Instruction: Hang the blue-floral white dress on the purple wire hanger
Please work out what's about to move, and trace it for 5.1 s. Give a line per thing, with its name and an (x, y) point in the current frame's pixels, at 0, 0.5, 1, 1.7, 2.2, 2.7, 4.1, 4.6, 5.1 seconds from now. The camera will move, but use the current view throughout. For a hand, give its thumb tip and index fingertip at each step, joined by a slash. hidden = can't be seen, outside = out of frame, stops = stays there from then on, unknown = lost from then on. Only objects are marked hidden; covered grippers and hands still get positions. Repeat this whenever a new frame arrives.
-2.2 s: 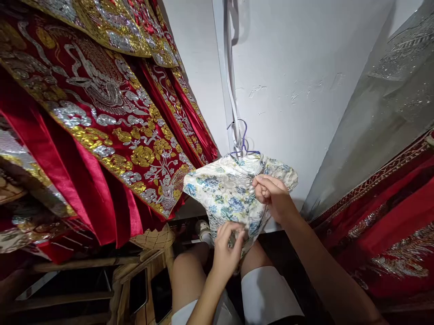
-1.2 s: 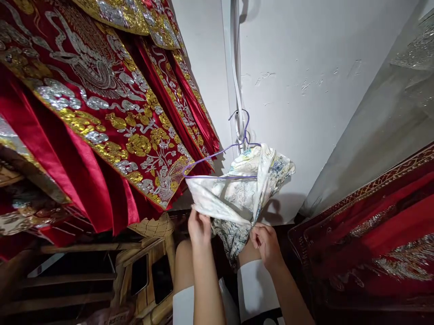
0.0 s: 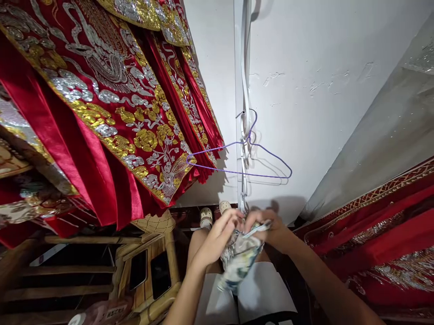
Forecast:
blue-floral white dress: (240, 254) (258, 237) (259, 237) (247, 227) (243, 212) (249, 205) (261, 201) (261, 202) (253, 195)
left hand: (236, 221)/(241, 226) (249, 230)/(249, 211) (244, 227)/(246, 213) (238, 212)/(236, 217) (205, 220)/(208, 225) (210, 195)/(213, 191) (214, 162)/(213, 157) (215, 155)/(218, 153) (210, 159)/(211, 162)
right hand: (245, 236)/(247, 234) (256, 206)/(254, 204) (261, 219)/(259, 215) (263, 193)/(253, 184) (270, 182)/(262, 179) (297, 183)/(294, 183) (308, 183)/(309, 168) (303, 158)/(286, 170) (323, 173)/(297, 171)

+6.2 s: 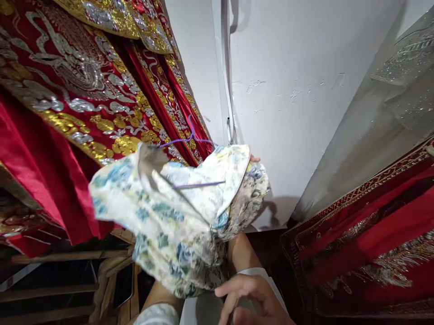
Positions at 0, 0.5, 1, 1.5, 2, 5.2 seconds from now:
blue-floral white dress: hidden hidden (216, 207) (218, 203) (221, 196) (227, 264)
right hand: (238, 322)/(218, 293) (246, 262)/(236, 266) (235, 236)/(238, 250) (235, 245)/(240, 265) (229, 232)/(234, 251) unknown

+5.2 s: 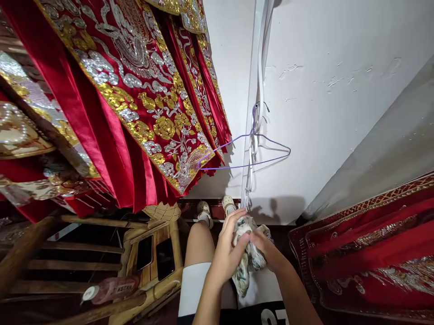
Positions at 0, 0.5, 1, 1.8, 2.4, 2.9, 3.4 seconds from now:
blue-floral white dress: (247, 244) (245, 229) (246, 203) (252, 198) (263, 186) (255, 188) (266, 176)
purple wire hanger: (251, 148) (251, 148) (251, 148) (261, 146) (255, 140) (250, 141) (248, 131)
left hand: (248, 235)/(249, 221) (226, 235)/(217, 237) (209, 207)/(211, 208) (219, 160)/(230, 152) (207, 144)/(208, 148) (216, 145)/(217, 152) (227, 146)/(223, 137)

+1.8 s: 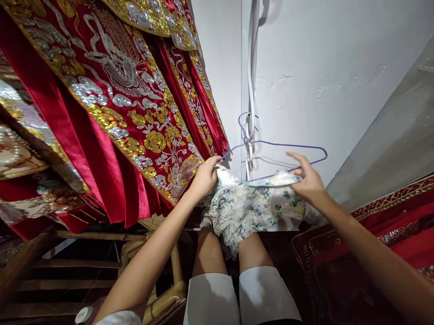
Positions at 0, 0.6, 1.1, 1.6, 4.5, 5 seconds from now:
blue-floral white dress: (250, 206) (259, 194) (252, 196) (261, 184) (239, 187) (242, 184)
purple wire hanger: (254, 154) (248, 149) (243, 149) (240, 140) (253, 150) (253, 150)
left hand: (214, 168)/(225, 160) (202, 153)/(203, 157) (211, 154)/(212, 161) (221, 155)/(218, 145) (218, 219)/(222, 222) (243, 193)/(243, 191)
right hand: (289, 183)/(285, 154) (303, 166)/(303, 173) (310, 161)/(292, 167) (320, 152)/(304, 157) (238, 192)/(242, 205) (245, 207)/(242, 212)

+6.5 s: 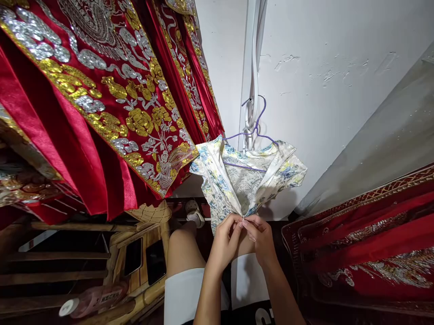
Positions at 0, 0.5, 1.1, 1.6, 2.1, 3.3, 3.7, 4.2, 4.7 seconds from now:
blue-floral white dress: (242, 183) (244, 181) (245, 184) (254, 183) (251, 186) (243, 184) (246, 188) (241, 190) (241, 193)
left hand: (243, 223)/(245, 226) (245, 221)/(244, 221) (249, 217)/(249, 225) (252, 180)/(256, 172) (250, 163)/(251, 166) (189, 146)/(193, 149) (187, 158)/(190, 166) (191, 164)/(190, 161) (205, 174)/(207, 176)
right hand: (243, 221)/(244, 225) (249, 221)/(248, 228) (257, 166)/(255, 176) (268, 173)/(267, 181) (251, 167)/(256, 177) (245, 218)/(251, 228) (252, 220)/(255, 230) (252, 231)/(259, 243) (250, 226)/(256, 238)

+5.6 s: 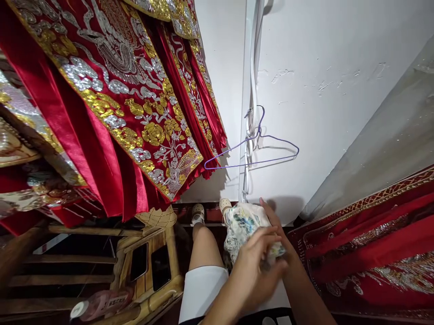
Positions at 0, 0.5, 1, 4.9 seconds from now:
blue-floral white dress: (245, 229) (263, 268) (241, 210) (232, 197)
left hand: (282, 267)/(286, 244) (258, 256)/(257, 266) (211, 220)/(208, 221) unknown

